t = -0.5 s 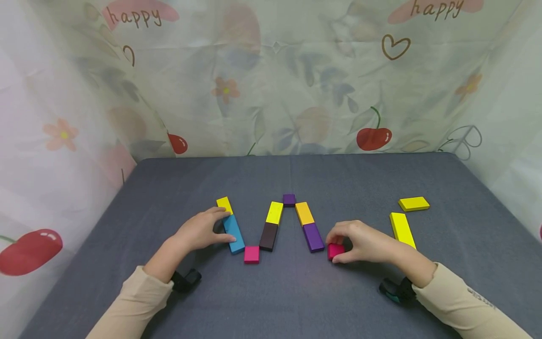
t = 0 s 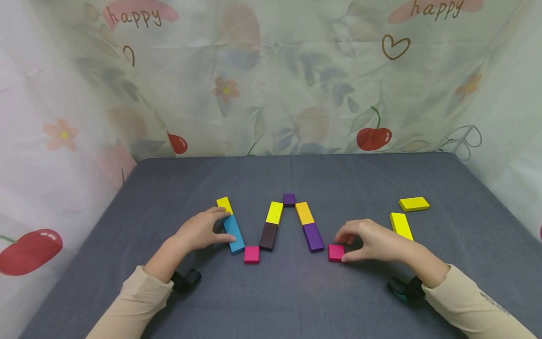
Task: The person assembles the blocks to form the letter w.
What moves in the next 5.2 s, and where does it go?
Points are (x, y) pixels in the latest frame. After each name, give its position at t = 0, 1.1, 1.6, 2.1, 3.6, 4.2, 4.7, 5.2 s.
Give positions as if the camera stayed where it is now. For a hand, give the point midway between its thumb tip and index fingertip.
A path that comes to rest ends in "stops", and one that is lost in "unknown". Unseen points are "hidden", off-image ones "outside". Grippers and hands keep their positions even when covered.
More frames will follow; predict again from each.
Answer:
long yellow block: (402, 230) (402, 230) (402, 230) (402, 230) (402, 230) (402, 230) (402, 232) (390, 228)
right hand: (336, 249) (336, 254) (336, 254) (336, 253) (394, 226) (399, 228) (397, 229) (385, 225)

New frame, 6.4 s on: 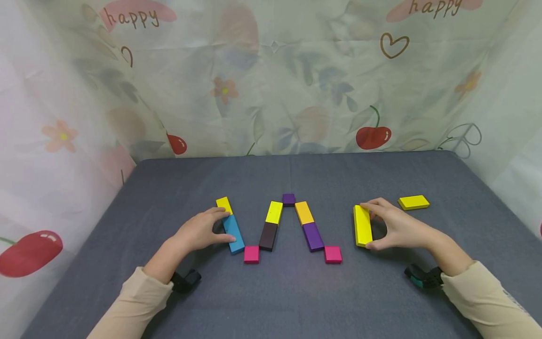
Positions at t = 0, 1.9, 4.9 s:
long yellow block: (362, 225) (349, 229) (350, 233)
right hand: (358, 223) (346, 226) (351, 232)

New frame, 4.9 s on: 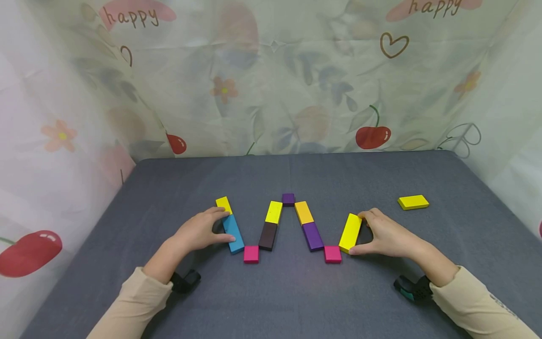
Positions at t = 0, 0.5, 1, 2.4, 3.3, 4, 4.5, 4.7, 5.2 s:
right hand: (350, 231) (350, 232) (350, 232) (348, 229) (348, 229) (360, 215) (409, 196) (411, 200) (407, 206)

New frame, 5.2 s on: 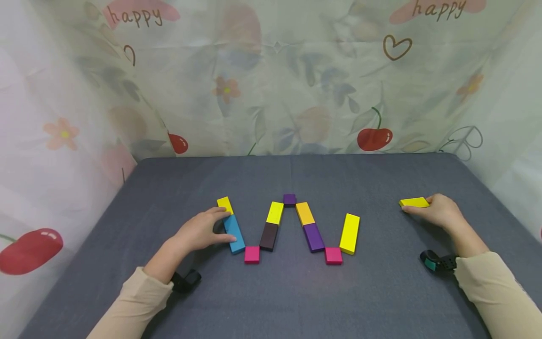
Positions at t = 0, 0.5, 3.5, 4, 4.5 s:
short yellow block: (414, 203) (409, 200) (355, 203) (354, 204) hidden
right hand: (409, 208) (404, 201) (352, 201) (352, 201) unknown

